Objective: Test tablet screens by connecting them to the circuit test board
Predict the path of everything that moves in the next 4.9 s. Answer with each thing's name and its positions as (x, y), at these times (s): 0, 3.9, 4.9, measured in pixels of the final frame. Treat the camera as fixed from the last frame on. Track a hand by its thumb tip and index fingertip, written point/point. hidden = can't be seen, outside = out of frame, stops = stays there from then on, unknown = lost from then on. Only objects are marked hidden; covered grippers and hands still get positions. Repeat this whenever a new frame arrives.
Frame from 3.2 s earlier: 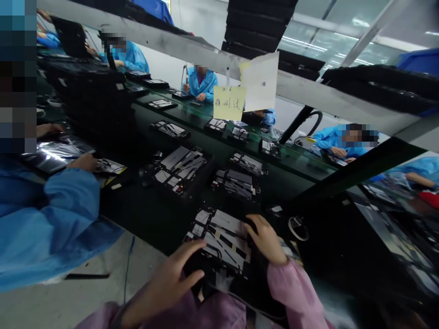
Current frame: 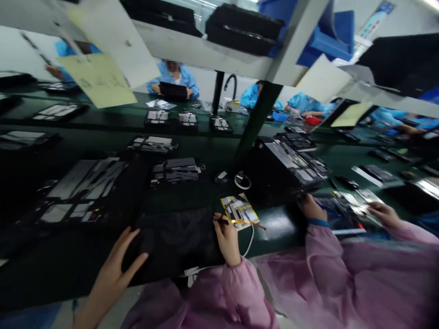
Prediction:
right hand: (218, 222)/(214, 216) (246, 211)/(240, 209) (209, 233)/(207, 228)

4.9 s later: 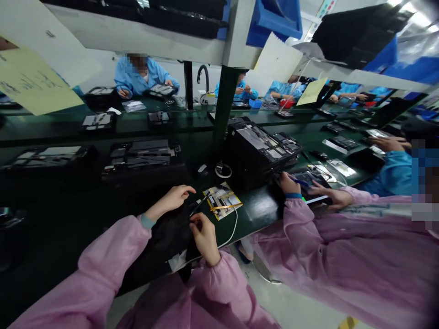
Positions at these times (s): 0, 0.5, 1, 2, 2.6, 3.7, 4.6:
black tablet screen with silver back: (161, 236) (157, 234) (146, 242) (152, 240) (152, 219) stops
left hand: (187, 195)/(196, 194) (148, 245)/(150, 216) (99, 243)/(96, 230) (130, 232)/(128, 220) (213, 208)/(216, 205) (209, 200)/(215, 194) (209, 206)/(209, 209)
right hand: (193, 226)/(190, 221) (200, 207)/(193, 200) (194, 203)/(187, 206) (199, 210)/(196, 208) (218, 202)/(212, 199) (224, 210)/(218, 202) (218, 204)/(213, 197)

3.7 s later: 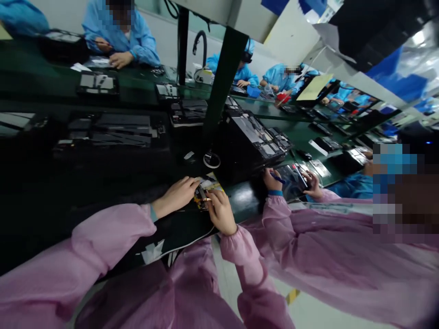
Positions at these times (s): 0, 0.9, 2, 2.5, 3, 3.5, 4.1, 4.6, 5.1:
circuit test board with orange ribbon cable: (205, 197) (200, 194) (199, 194) (198, 194) (198, 192) (197, 191) (207, 201) (206, 204) (200, 200)
left hand: (194, 190)/(200, 184) (193, 196)/(192, 199) (191, 198)/(192, 200) (191, 198)/(191, 199) (193, 196)/(193, 198) (192, 196)/(193, 198) (198, 213)/(198, 211) (199, 211)/(202, 213) (196, 201)/(197, 203)
right hand: (208, 202)/(203, 194) (203, 194)/(198, 187) (203, 194)/(197, 188) (202, 197)/(197, 191) (201, 200)/(195, 197) (198, 201)/(193, 198) (225, 206)/(222, 199) (214, 209)/(212, 207) (204, 200)/(199, 200)

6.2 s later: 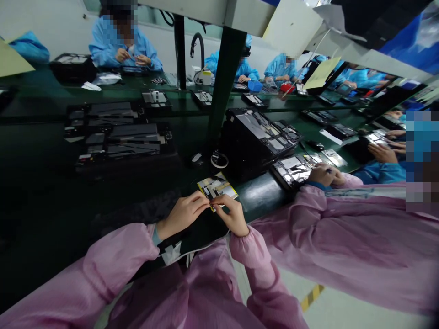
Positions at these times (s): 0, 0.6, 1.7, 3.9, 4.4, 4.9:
stack of tablet screens with silver backs: (106, 115) (106, 115) (106, 115) outside (21, 179) (28, 177)
left hand: (207, 206)/(208, 207) (206, 205)/(208, 206) (191, 207)/(199, 194) outside outside/(11, 229) outside/(33, 226)
right hand: (214, 205)/(210, 205) (211, 206)/(209, 206) (216, 201)/(214, 202) outside/(36, 122) (1, 132)/(39, 147) outside/(34, 143)

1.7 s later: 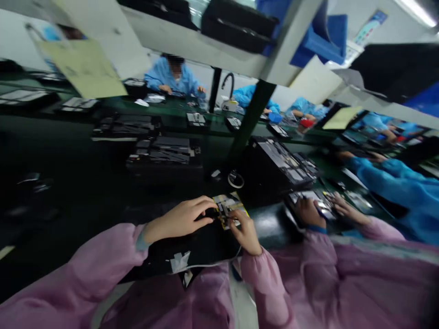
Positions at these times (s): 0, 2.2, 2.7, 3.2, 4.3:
black tablet screen with silver back: (168, 242) (168, 242) (168, 242) (168, 242) (153, 240)
stack of tablet screens with silver backs: (126, 126) (67, 143) (90, 165) (92, 164) (92, 168)
left hand: (209, 218)/(217, 207) outside/(8, 180) (52, 194)/(66, 203) (60, 199)/(77, 205) (112, 234)/(111, 231)
right hand: (230, 219)/(227, 219) (87, 108)/(107, 125) (85, 129)/(101, 143) (76, 126)/(99, 139) (231, 206)/(226, 201)

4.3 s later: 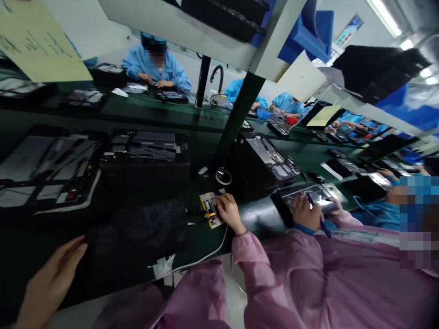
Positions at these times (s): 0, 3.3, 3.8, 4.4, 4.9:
black tablet screen with silver back: (136, 242) hidden hidden (142, 233) (141, 231)
right hand: (219, 202)/(214, 198) (206, 241)/(203, 236) (206, 241)/(202, 237) (205, 240)/(200, 233) (190, 253)/(186, 240)

